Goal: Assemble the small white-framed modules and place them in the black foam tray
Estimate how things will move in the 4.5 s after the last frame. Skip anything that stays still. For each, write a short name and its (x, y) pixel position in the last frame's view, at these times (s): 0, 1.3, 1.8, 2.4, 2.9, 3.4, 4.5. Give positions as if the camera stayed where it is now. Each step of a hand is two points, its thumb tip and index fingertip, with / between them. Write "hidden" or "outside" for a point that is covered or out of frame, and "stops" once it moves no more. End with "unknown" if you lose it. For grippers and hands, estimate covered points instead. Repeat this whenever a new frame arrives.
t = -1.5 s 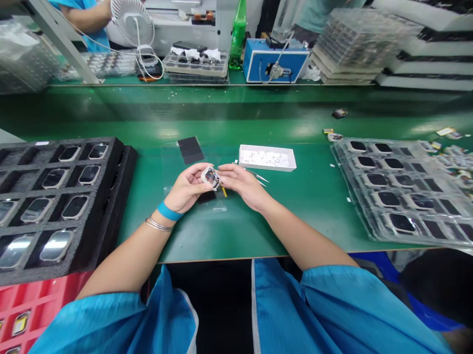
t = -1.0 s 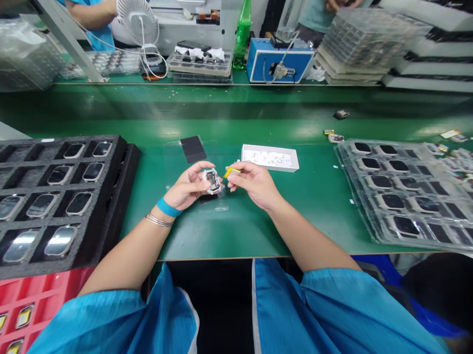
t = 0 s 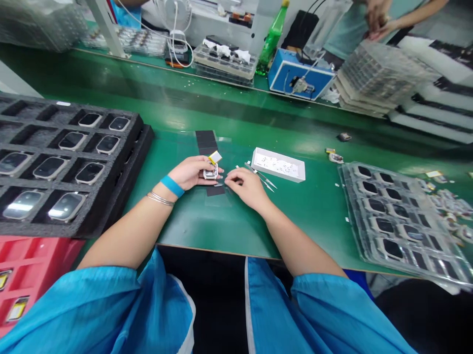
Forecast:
white-framed module with yellow battery: (211, 172) (219, 180) (217, 183) (217, 184) (230, 179) (229, 181) (209, 178)
left hand: (218, 170)/(217, 165) (225, 176)/(220, 172) (229, 181)/(223, 176) (226, 181)/(224, 176) (229, 181)/(227, 175) (226, 180)/(230, 174) (235, 177)/(235, 168)
right hand: (226, 179)/(225, 181) (228, 182)/(234, 183) (225, 186)/(230, 183) (226, 187)/(228, 186) (233, 171)/(234, 173) (229, 176)/(226, 177) (223, 182)/(228, 164)

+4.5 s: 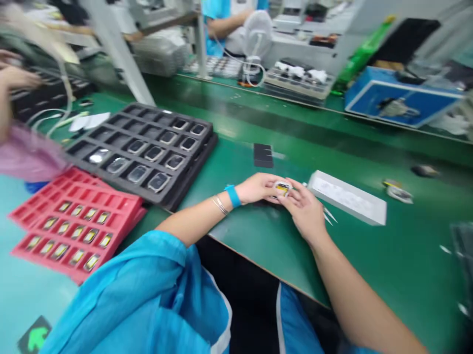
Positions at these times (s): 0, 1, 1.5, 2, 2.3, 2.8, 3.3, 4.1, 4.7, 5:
white-framed module with yellow battery: (282, 189) hidden hidden (133, 144) stops
white-framed module with yellow battery: (400, 194) (400, 194) (401, 185) (396, 166) (292, 195) (288, 183) (286, 183) (289, 182) (288, 184) (283, 175)
right hand: (277, 197)/(283, 180) outside (370, 183)/(383, 181) (359, 170)/(373, 148) (291, 201)/(295, 177) (291, 191)/(291, 191) (294, 191)/(288, 191) (297, 191)/(289, 193) (306, 184)/(305, 183) (291, 191)/(288, 185)

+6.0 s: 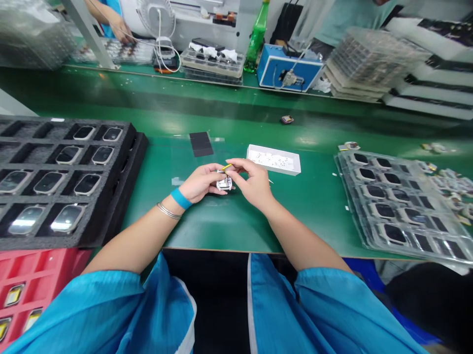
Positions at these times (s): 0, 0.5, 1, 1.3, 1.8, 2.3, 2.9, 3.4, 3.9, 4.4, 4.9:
white-framed module with yellow battery: (225, 182) (201, 180) (202, 178) (202, 178) (214, 182) (214, 182) (221, 178) (220, 179) (219, 171) (221, 171) (212, 161)
left hand: (228, 176)/(228, 172) (210, 173)/(209, 173) (211, 174)/(210, 173) (211, 174)/(209, 172) (221, 175)/(218, 173) (221, 175)/(219, 172) (224, 179)/(225, 169) (226, 177)/(223, 171) (217, 166)/(223, 161) (228, 172)/(229, 163) (219, 161)/(220, 149)
right hand: (228, 170)/(225, 162) (216, 188)/(214, 188) (216, 187)/(216, 189) (219, 182)/(220, 185) (218, 181)/(227, 174) (219, 182)/(224, 175) (228, 165)/(230, 167) (224, 169)/(224, 171) (223, 174)/(218, 177) (220, 177)/(221, 159) (220, 157)/(221, 141)

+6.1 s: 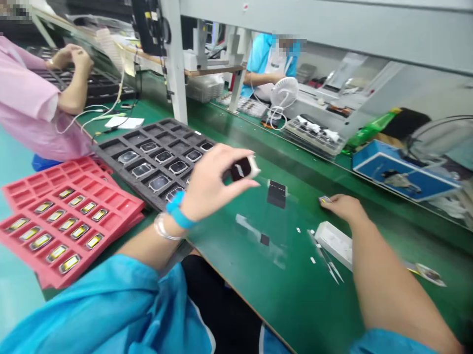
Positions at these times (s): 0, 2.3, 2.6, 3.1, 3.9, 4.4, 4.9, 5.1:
white-framed module with yellow battery: (243, 168) hidden (185, 147) stops
dark purple-framed module: (324, 201) hidden (199, 139) stops
white-framed module with yellow battery: (430, 274) (392, 251) (420, 238) (301, 231) (297, 226) (297, 227) stops
left hand: (259, 180)/(254, 153) (236, 147)/(227, 136) (307, 225)/(305, 216) (307, 239)/(310, 225) (309, 248)/(304, 221) (312, 254)/(304, 224) (308, 233)/(306, 212) (308, 235)/(304, 216)
right hand: (320, 203)/(329, 203) (388, 246)/(403, 252) (391, 233)/(420, 224) (298, 241)/(309, 230) (305, 236)/(298, 234) (305, 239)/(298, 236) (367, 249)/(359, 248) (333, 237)/(328, 235)

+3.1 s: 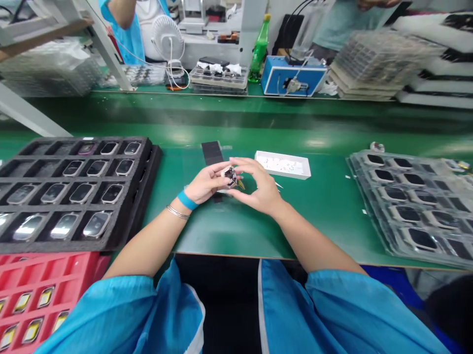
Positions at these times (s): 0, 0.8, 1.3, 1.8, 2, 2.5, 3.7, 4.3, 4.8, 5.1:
white-framed module with yellow battery: (229, 177) (227, 174) (228, 176) (227, 173) (228, 175) (230, 175) (234, 185) (212, 179) (211, 186) (211, 187)
left hand: (232, 182)/(236, 167) (239, 187)/(229, 167) (241, 190)/(229, 169) (230, 177)/(227, 159) (231, 178)/(228, 163) (236, 184)/(230, 166) (236, 183)/(235, 174) (218, 175)/(215, 172) (220, 185)/(215, 180) (219, 185)/(218, 180)
right hand: (230, 187)/(230, 173) (235, 179)/(230, 181) (236, 181)/(231, 183) (283, 158)/(279, 160) (256, 165)/(253, 165) (240, 176)/(238, 179) (238, 174)/(235, 167) (222, 193)/(222, 195) (220, 194)/(220, 195) (222, 195)/(226, 198)

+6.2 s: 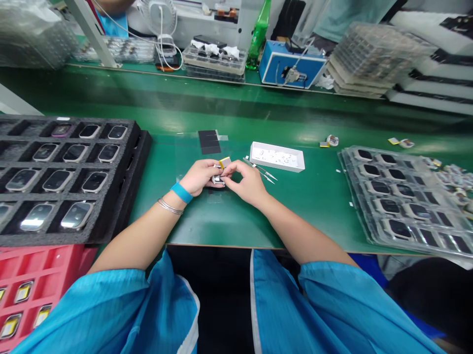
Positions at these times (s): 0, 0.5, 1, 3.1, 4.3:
white-framed module with yellow battery: (218, 179) (222, 177) (222, 177) hidden (7, 141)
right hand: (223, 178)/(224, 177) (228, 163)/(229, 164) (226, 167)/(223, 168) (220, 171)/(222, 151) (231, 165)/(231, 164)

